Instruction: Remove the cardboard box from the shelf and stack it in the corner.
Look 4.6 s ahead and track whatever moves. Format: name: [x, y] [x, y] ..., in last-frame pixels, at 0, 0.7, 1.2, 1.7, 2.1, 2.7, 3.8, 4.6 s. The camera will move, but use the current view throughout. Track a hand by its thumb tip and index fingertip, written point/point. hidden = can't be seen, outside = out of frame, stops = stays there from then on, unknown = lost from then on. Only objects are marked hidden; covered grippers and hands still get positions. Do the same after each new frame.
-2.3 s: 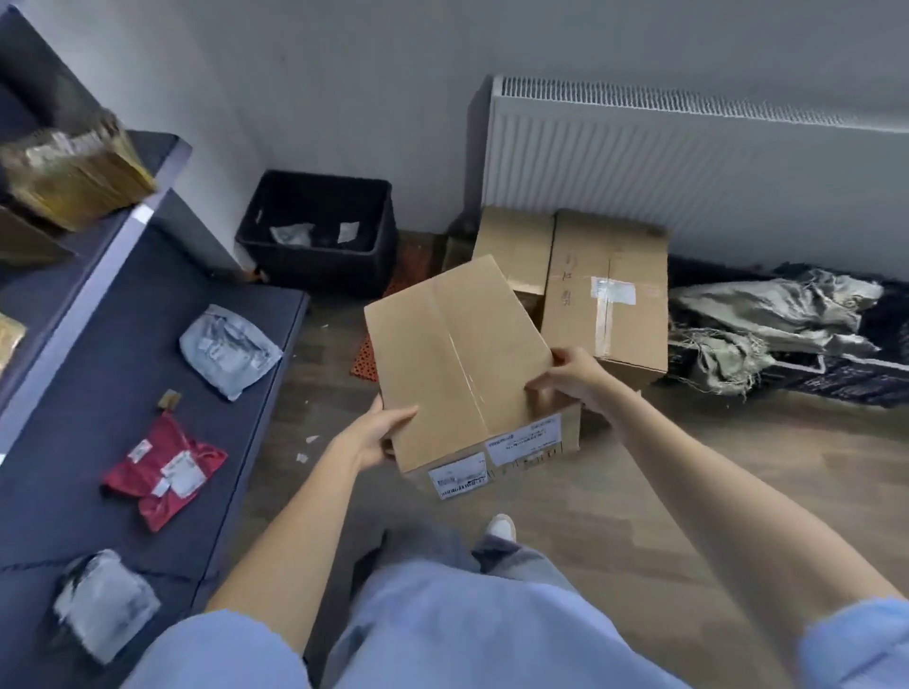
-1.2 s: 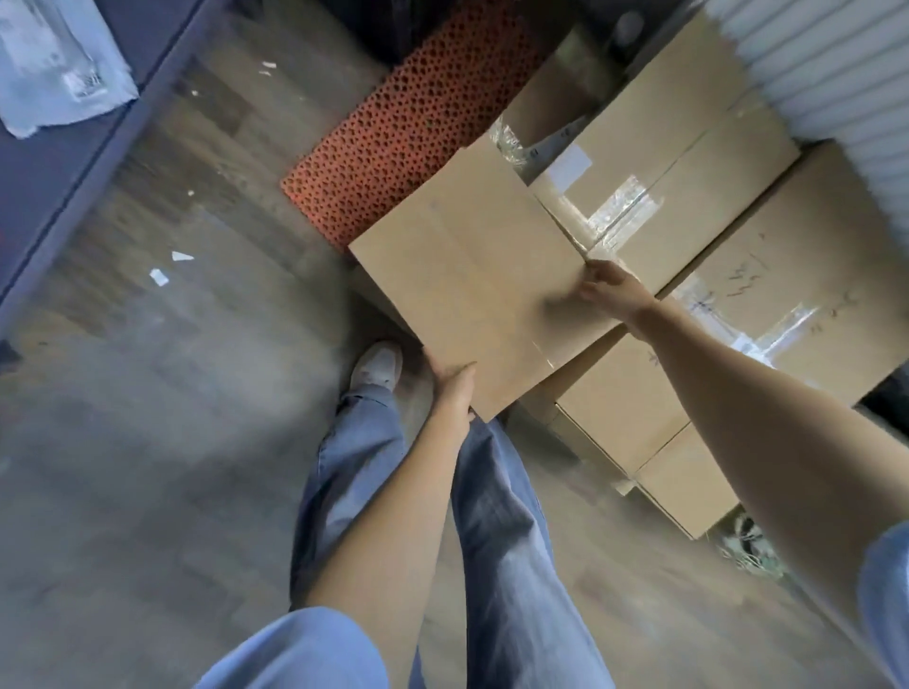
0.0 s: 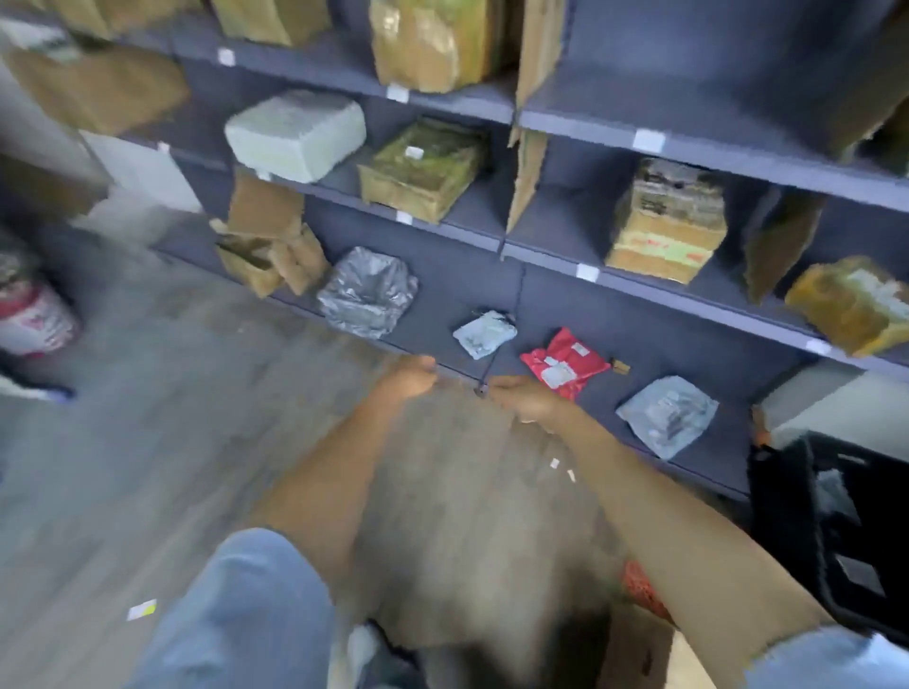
large cardboard box with white top label: [102, 85] [102, 85] [102, 85] [102, 85] [102, 85] [86, 97] [91, 124] [148, 213]
left hand: [429, 377]/[437, 378] [126, 283]/[141, 284] [46, 176]/[60, 180] outside outside/[10, 105] outside [13, 75]/[33, 100] [63, 161]/[80, 178]
right hand: [495, 395]/[485, 399] [212, 273]/[216, 280] [121, 161]/[132, 172] [52, 97]/[64, 107] [51, 86]/[73, 99] [56, 67]/[82, 79] [65, 68]/[87, 80] [64, 176]/[68, 182]

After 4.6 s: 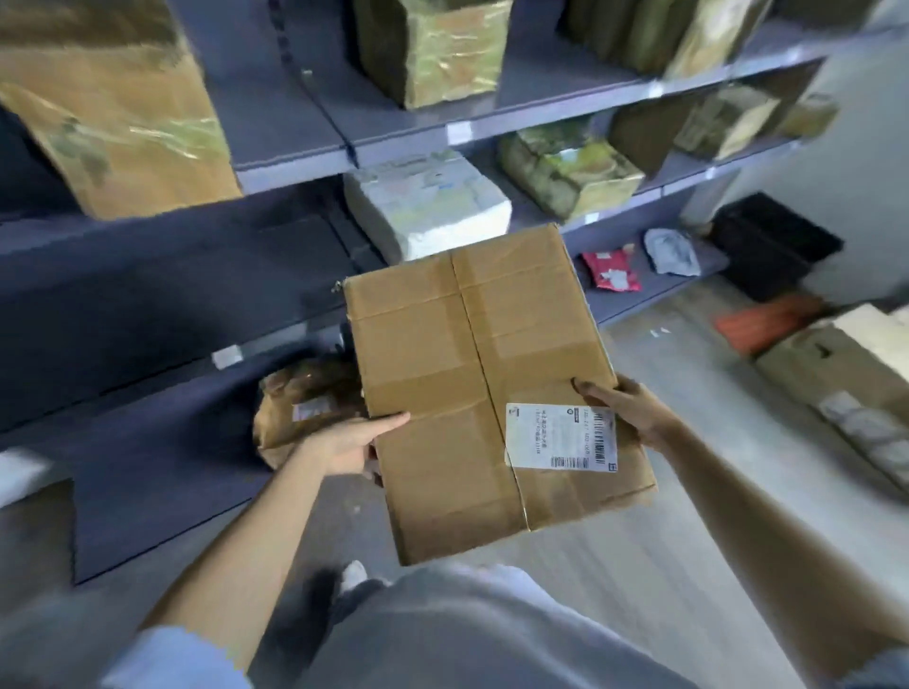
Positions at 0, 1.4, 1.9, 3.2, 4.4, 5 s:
large cardboard box with white top label: [490, 391] outside outside outside stops
left hand: [409, 419]/[413, 428] outside outside outside outside [863, 208]/[826, 209]
right hand: [575, 385]/[579, 388] outside outside outside outside [886, 136]/[847, 148]

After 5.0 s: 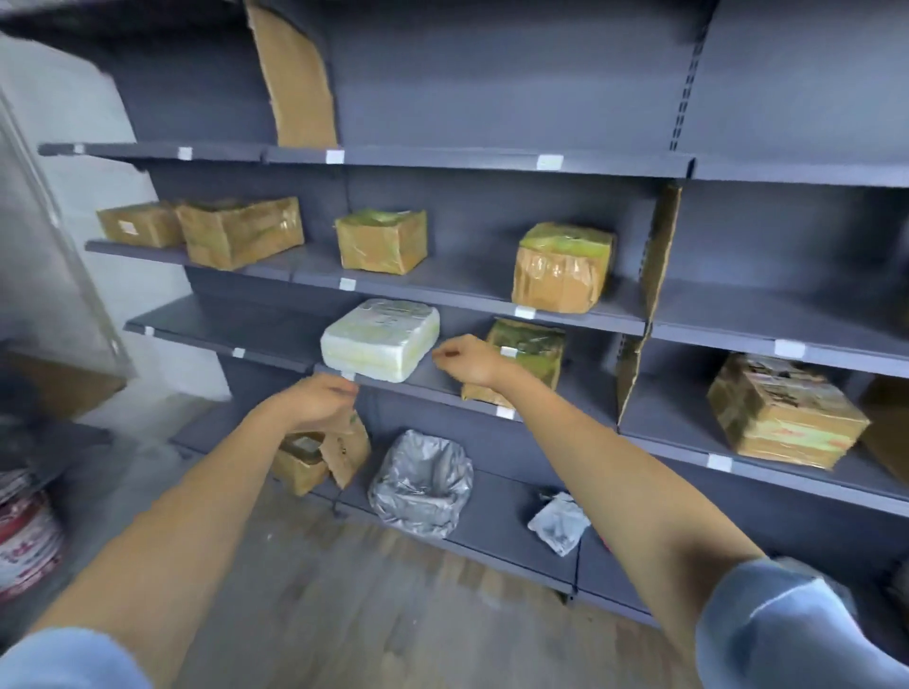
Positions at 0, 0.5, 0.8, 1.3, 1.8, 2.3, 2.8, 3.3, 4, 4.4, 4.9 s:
narrow taped cardboard box: [239, 232] [239, 232] [239, 232] [225, 224] [250, 237] [240, 234] [273, 307] [260, 621] outside hidden hidden
left hand: [351, 392]/[357, 389] [159, 353]/[167, 349] [43, 322]/[58, 321] [91, 270]/[105, 273] [165, 218]/[179, 221] [196, 212]/[212, 218] [212, 305]/[249, 304] [268, 576]/[307, 577] outside unknown
right hand: [440, 359]/[446, 367] [238, 310]/[241, 321] [140, 281]/[140, 289] [167, 219]/[181, 211] [183, 205]/[241, 207] [205, 217]/[223, 223] [227, 301]/[255, 313] [158, 687]/[184, 674] unknown

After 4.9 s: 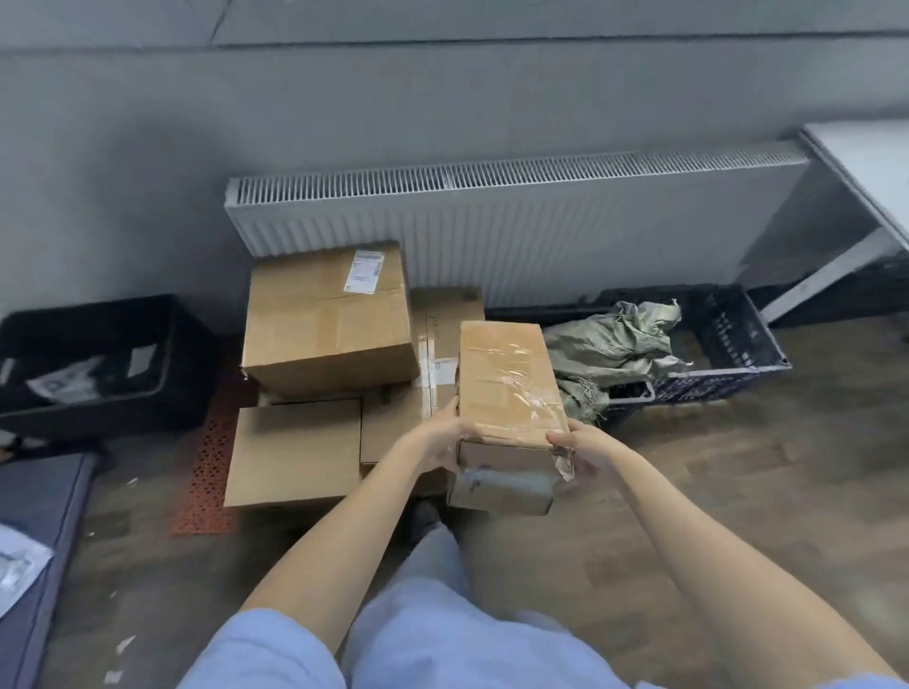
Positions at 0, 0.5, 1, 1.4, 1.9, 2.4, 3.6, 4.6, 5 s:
narrow taped cardboard box: [508, 409] [469, 314] [448, 302] [455, 315] stops
left hand: [481, 442]/[472, 396] [450, 331]/[433, 320] [444, 329]/[432, 320] [351, 419]/[347, 404] unknown
right hand: [548, 439]/[542, 429] [500, 347]/[496, 335] [482, 324]/[484, 312] [399, 374]/[380, 365] outside unknown

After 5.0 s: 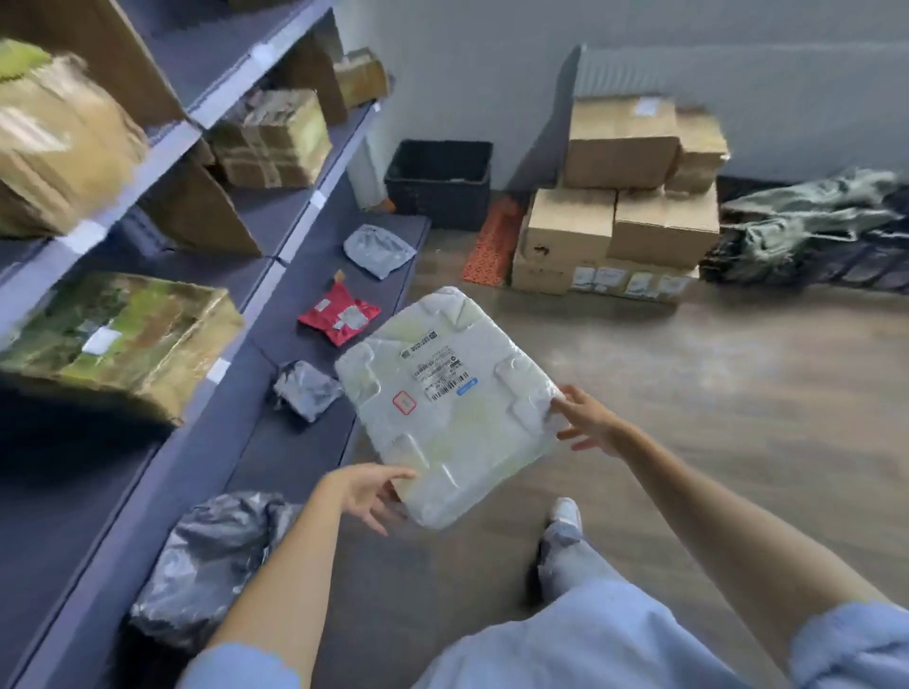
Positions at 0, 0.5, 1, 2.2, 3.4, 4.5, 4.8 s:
white foam box: [447, 403] [655, 232] [618, 148] [582, 183] hidden hidden [578, 189]
long box with orange and yellow tape: [60, 142] [60, 142] [60, 142] [60, 142] [60, 142] [24, 147] [199, 204]
left hand: [419, 478]/[412, 482] [612, 256]/[600, 274] [591, 153]/[578, 177] [610, 189]/[605, 201] [414, 298]/[402, 319] outside [19, 230]/[33, 255]
right hand: [547, 399]/[547, 397] [744, 241]/[743, 243] [676, 124]/[680, 136] [620, 166]/[616, 165] [373, 233]/[350, 245] [131, 114]/[143, 154] [314, 140]/[303, 166]

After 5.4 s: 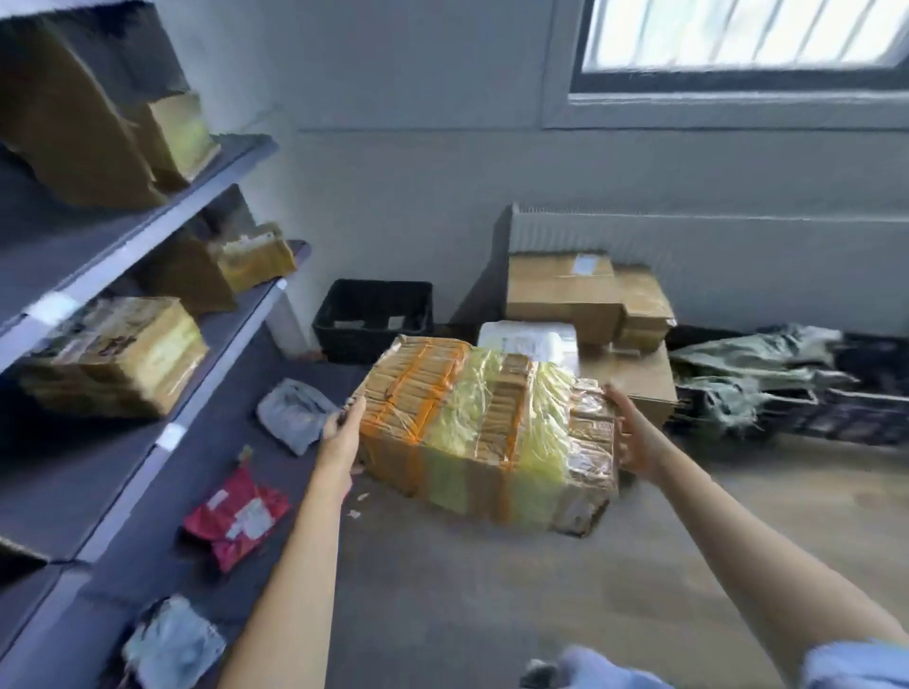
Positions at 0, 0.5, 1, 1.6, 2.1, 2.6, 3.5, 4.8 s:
long box with orange and yellow tape: [486, 430] [624, 399] [663, 365] [654, 410] [614, 397] [614, 397] hidden hidden
left hand: [360, 397]/[348, 407] [546, 339]/[542, 346] [607, 300]/[591, 306] [623, 342]/[608, 353] [610, 318]/[605, 325] [542, 369]/[530, 377] unknown
right hand: [598, 390]/[584, 416] [726, 361]/[719, 381] [745, 303]/[758, 315] [705, 322]/[717, 330] [656, 319]/[657, 328] [567, 295]/[571, 306] outside unknown

